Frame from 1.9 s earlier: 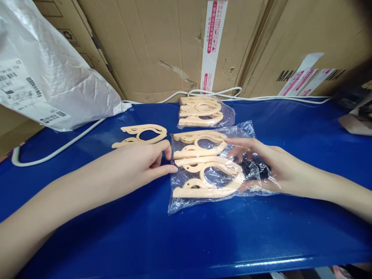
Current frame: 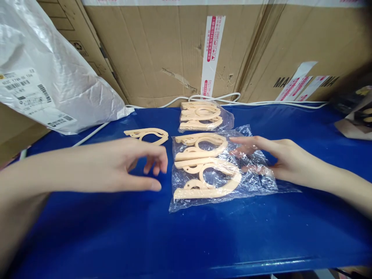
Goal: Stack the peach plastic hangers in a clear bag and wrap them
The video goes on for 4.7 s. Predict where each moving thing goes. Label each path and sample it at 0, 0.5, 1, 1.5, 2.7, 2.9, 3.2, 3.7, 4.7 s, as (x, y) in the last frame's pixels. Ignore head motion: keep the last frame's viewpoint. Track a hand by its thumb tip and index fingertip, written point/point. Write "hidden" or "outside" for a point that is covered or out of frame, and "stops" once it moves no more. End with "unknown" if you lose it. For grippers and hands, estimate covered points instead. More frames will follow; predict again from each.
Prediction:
clear plastic bag of hangers: (217, 169) (220, 171) (222, 171) (226, 165) (219, 169) (220, 169) (221, 169) (221, 170) (225, 167)
peach folding plastic hanger: (144, 137) (143, 140) (142, 130) (223, 180) (279, 149) (271, 145) (236, 155) (217, 160) hidden
left hand: (161, 180)/(163, 170) (142, 150)/(147, 126) (147, 134)/(141, 116) (214, 204)/(221, 153) (200, 169)/(192, 137) unknown
right hand: (246, 168)/(230, 141) (251, 151)/(240, 129) (256, 147)/(246, 126) (252, 199)/(241, 156) (285, 159)/(264, 127) (274, 156)/(258, 123) (249, 175)/(235, 131) (248, 172)/(232, 134) (252, 142)/(248, 119)

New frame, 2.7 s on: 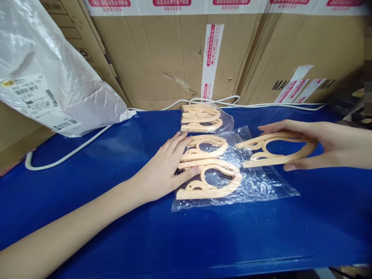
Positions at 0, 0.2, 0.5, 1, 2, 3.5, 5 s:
clear plastic bag of hangers: (220, 170) (220, 170) (221, 169) (221, 170) (226, 168) (217, 166) (245, 103)
peach folding plastic hanger: (277, 150) (269, 145) (235, 156) (218, 160) hidden hidden hidden
right hand: (283, 159)/(263, 129) (272, 157)/(256, 125) (248, 175)/(234, 133) (248, 172)/(232, 135) (251, 143)/(247, 121) (247, 164)/(227, 145) (256, 88)/(251, 88)

